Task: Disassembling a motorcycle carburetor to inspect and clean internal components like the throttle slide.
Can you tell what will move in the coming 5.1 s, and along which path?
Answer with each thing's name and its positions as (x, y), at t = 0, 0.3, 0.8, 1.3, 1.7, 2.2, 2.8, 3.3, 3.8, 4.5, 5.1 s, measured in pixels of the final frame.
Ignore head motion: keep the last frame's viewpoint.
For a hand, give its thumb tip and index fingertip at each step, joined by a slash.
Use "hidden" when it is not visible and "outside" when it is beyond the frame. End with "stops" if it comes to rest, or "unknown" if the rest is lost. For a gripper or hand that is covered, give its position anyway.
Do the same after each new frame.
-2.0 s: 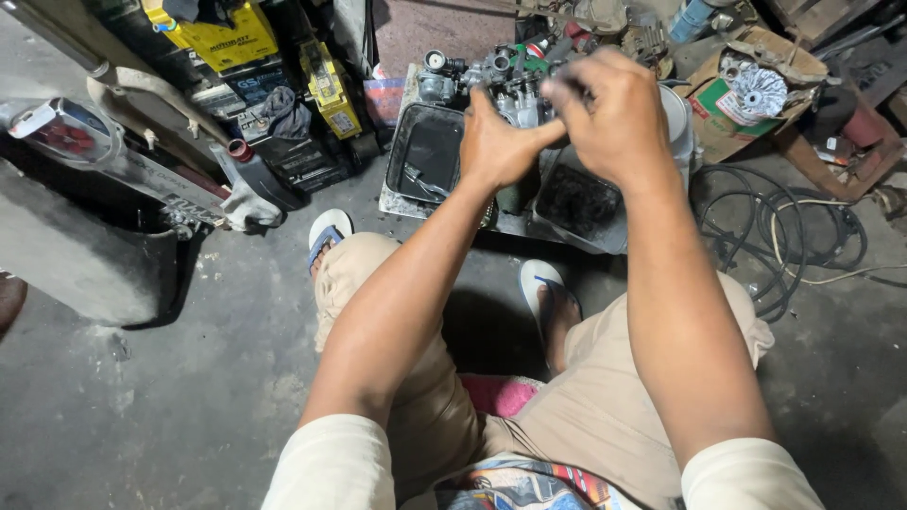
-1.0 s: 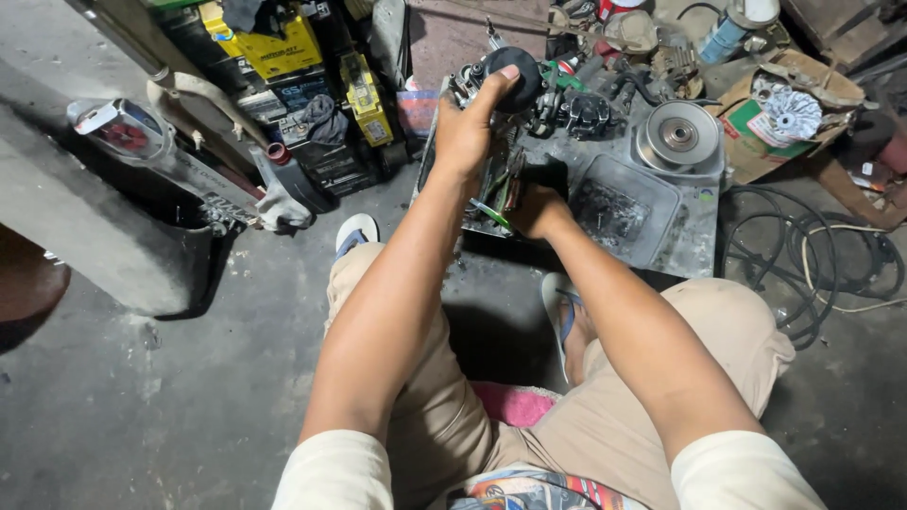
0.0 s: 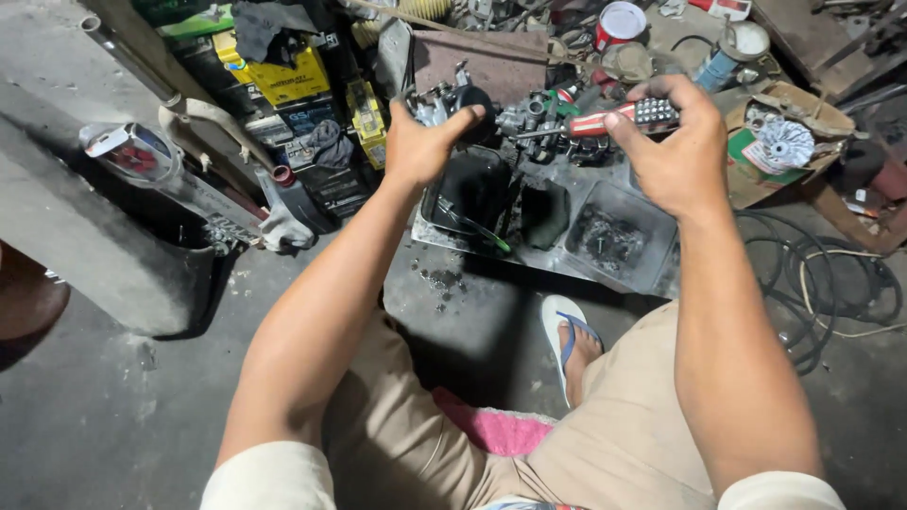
metal carburetor with black cap: (446, 111) (431, 117) (437, 116) (441, 119) (438, 119) (438, 116) (435, 113) (432, 108) (444, 112) (464, 117) (467, 121)
screwdriver with stars-and-stripes handle: (595, 125) (556, 113) (555, 117) (555, 123) (555, 134) (558, 144) (554, 147) (554, 147) (561, 146) (605, 136) (585, 140)
left hand: (480, 110)/(396, 96) (459, 114)/(387, 110) (465, 112)/(387, 109) (472, 116)/(391, 108) (475, 126)/(391, 99) (475, 130)/(384, 93) (476, 129)/(388, 97) (471, 126)/(385, 95) (486, 139)/(389, 78) (505, 131)/(410, 87) (503, 138)/(417, 96)
right hand: (613, 119)/(634, 103) (570, 108)/(591, 89) (571, 113)/(590, 93) (563, 133)/(582, 101) (584, 124)/(597, 108) (591, 120)/(610, 156) (579, 130)/(584, 160) (588, 143)/(587, 143) (591, 153)/(599, 139) (647, 120)/(644, 137) (622, 143)/(628, 138)

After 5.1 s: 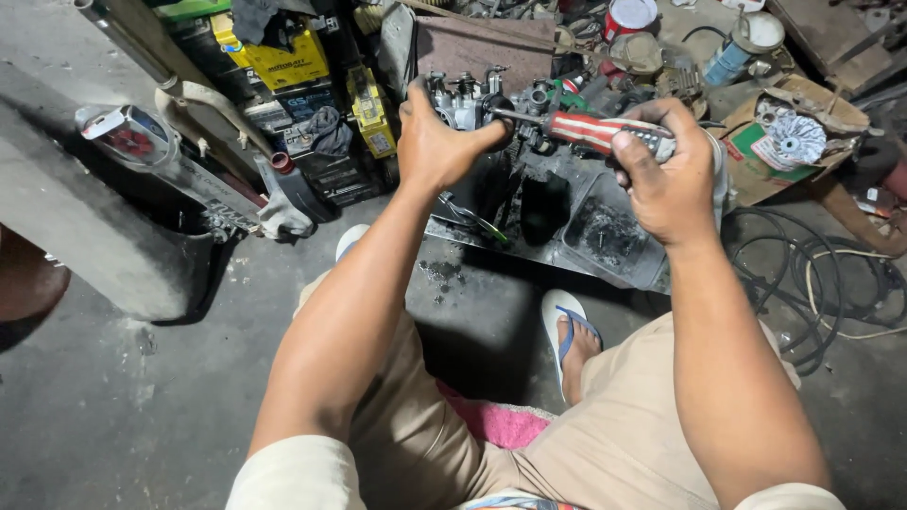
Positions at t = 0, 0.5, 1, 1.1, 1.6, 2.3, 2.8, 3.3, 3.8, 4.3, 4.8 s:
metal carburetor with black cap: (463, 108) (462, 106) (458, 107) (455, 108) (458, 111) (457, 110) (452, 105) stops
screwdriver with stars-and-stripes handle: (582, 129) (577, 126) (570, 122) (569, 122) (576, 134) (569, 136) (568, 133) (563, 136) (558, 135) (557, 138) (564, 135)
left hand: (499, 126)/(413, 81) (497, 125)/(411, 80) (496, 123)/(410, 79) (495, 128)/(406, 79) (503, 131)/(405, 76) (499, 129)/(397, 73) (494, 128)/(393, 75) (492, 128)/(389, 72) stops
right hand: (620, 132)/(627, 127) (616, 129)/(625, 124) (601, 149)/(619, 107) (595, 149)/(613, 105) (628, 107)/(637, 152) (643, 102)/(617, 154) (600, 139)/(612, 128) (632, 117)/(603, 136) (608, 121)/(598, 122) (617, 124)/(586, 142) (607, 124)/(602, 134)

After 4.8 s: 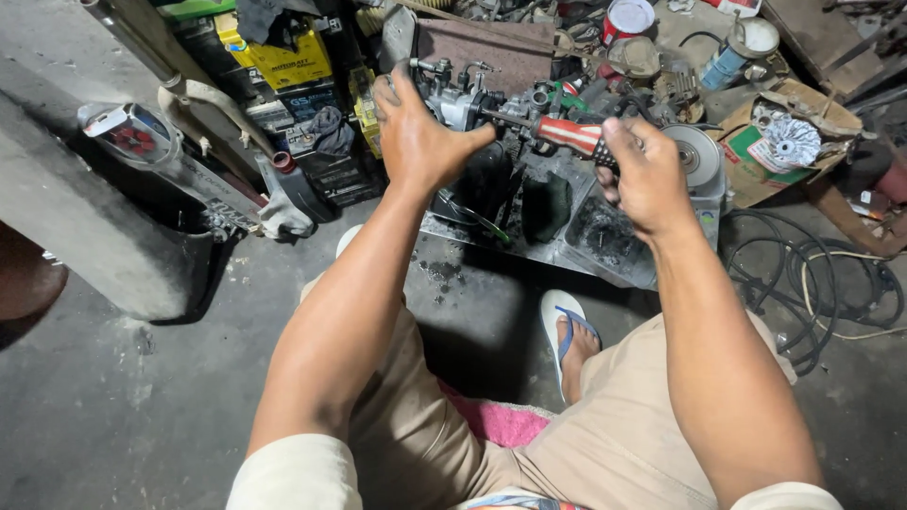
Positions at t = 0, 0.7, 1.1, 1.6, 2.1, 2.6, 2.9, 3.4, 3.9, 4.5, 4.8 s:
metal carburetor with black cap: (451, 102) (446, 96) (450, 99) (444, 93) (420, 79) (452, 99) (444, 102) (437, 104) (435, 107) (446, 130) (451, 127)
screwdriver with stars-and-stripes handle: (565, 133) (557, 137) (563, 141) (562, 146) (587, 139) (534, 190) (515, 208) stops
left hand: (493, 129)/(393, 66) (491, 123)/(388, 60) (492, 128)/(397, 56) (486, 125)/(391, 52) (464, 87)/(369, 71) (474, 89)/(402, 91) (445, 78)/(403, 99) (432, 74)/(425, 99) (423, 74)/(446, 102) (444, 114)/(393, 127) (462, 172)/(382, 103)
right hand: (607, 123)/(602, 133) (594, 141)/(595, 137) (605, 124)/(605, 163) (588, 143)/(585, 162) (592, 146)/(588, 157) (525, 209)/(547, 224) (518, 216)/(541, 214) (508, 219)/(535, 219) (519, 193)/(538, 170) (460, 155)/(474, 90) (480, 121)/(492, 87)

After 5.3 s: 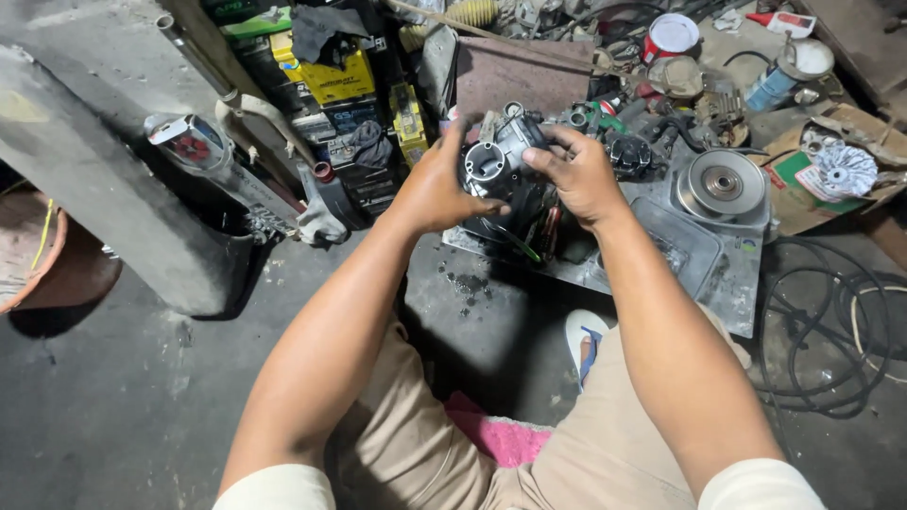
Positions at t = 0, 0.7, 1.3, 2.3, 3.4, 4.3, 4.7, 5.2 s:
metal carburetor with black cap: (499, 154) (457, 130) (461, 139) (498, 137) (494, 168) (463, 186) stops
green-handled wire brush: (510, 238) (514, 238) (572, 152) (558, 140) (533, 179) (521, 196) (523, 192) (531, 176)
left hand: (507, 210)/(485, 113) (473, 169)/(425, 103) (467, 180)/(428, 118) (502, 184)/(460, 108) (500, 208)/(452, 141) (462, 190)/(447, 192) (468, 191)/(453, 193) (477, 206)/(442, 185)
right hand: (519, 151)/(526, 128) (509, 258)/(528, 218) (575, 152)/(586, 175) (571, 163)/(582, 146) (554, 207)/(561, 192) (542, 219)/(543, 209) (548, 215)/(551, 206) (551, 198)/(557, 188)

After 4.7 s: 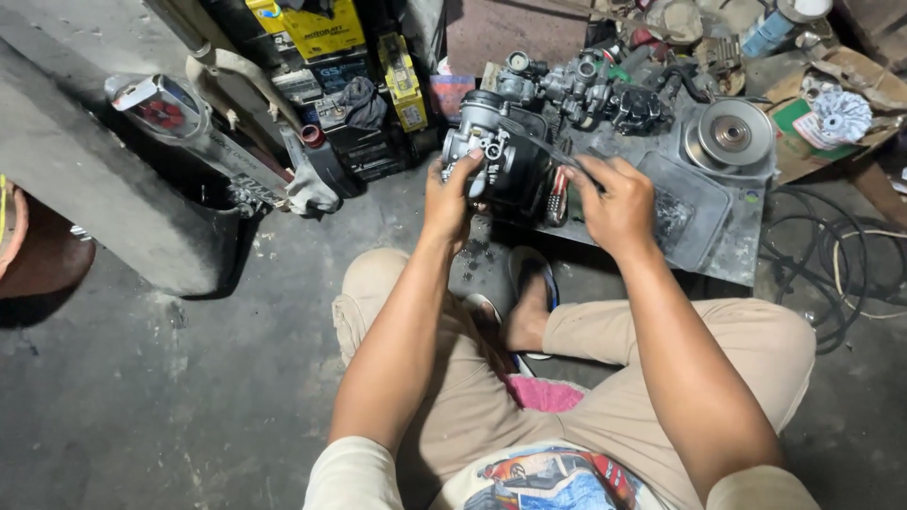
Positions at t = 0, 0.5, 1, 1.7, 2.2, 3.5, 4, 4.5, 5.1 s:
metal carburetor with black cap: (480, 143) (479, 143) (482, 146) (489, 148) (480, 144) (478, 142) (478, 135) (493, 140) (563, 164)
green-handled wire brush: (546, 147) (555, 130) (563, 142) (560, 137) (539, 145) (537, 191) (579, 169) (555, 161) (635, 161)
left hand: (485, 149)/(463, 151) (491, 164)/(450, 143) (497, 175)/(444, 129) (491, 190)/(443, 128) (492, 179)/(439, 122) (455, 139)/(460, 150) (466, 142)/(452, 143) (481, 151)/(476, 149) (560, 161)/(549, 148)
right hand: (569, 171)/(571, 161) (573, 152)/(578, 141) (589, 164)/(592, 155) (577, 160)/(583, 147) (559, 174)/(564, 161) (548, 208)/(553, 200) (588, 192)/(594, 179) (572, 178)/(576, 177) (638, 165)/(646, 158)

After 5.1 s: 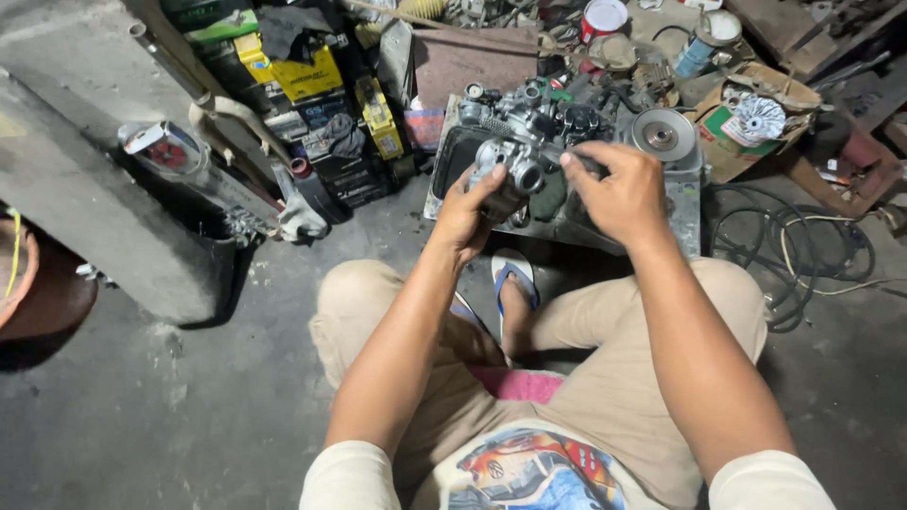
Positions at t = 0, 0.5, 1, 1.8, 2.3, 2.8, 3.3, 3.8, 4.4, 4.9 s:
metal carburetor with black cap: (510, 167) (508, 149) (507, 114) (501, 101) (468, 96) (474, 101) (458, 103) (467, 96) stops
green-handled wire brush: (564, 157) (551, 127) (550, 91) (579, 67) (540, 75) (543, 95) (548, 95) (549, 93) (554, 92) (537, 97)
left hand: (505, 162)/(500, 157) (477, 148)/(512, 157) (522, 125)/(509, 114) (506, 110)/(488, 106) (476, 113)/(452, 83) (476, 111)/(463, 109) (461, 110)/(449, 115) (474, 106)/(458, 101) (468, 107)/(450, 107) (501, 122)/(442, 93)
right hand: (566, 160)/(573, 154) (561, 134)/(571, 134) (561, 95)/(573, 94) (603, 81)/(606, 88) (566, 82)/(572, 90) (568, 100)/(576, 105) (574, 101)/(586, 106) (578, 103)/(582, 113) (578, 97)/(588, 102) (565, 109)/(576, 109)

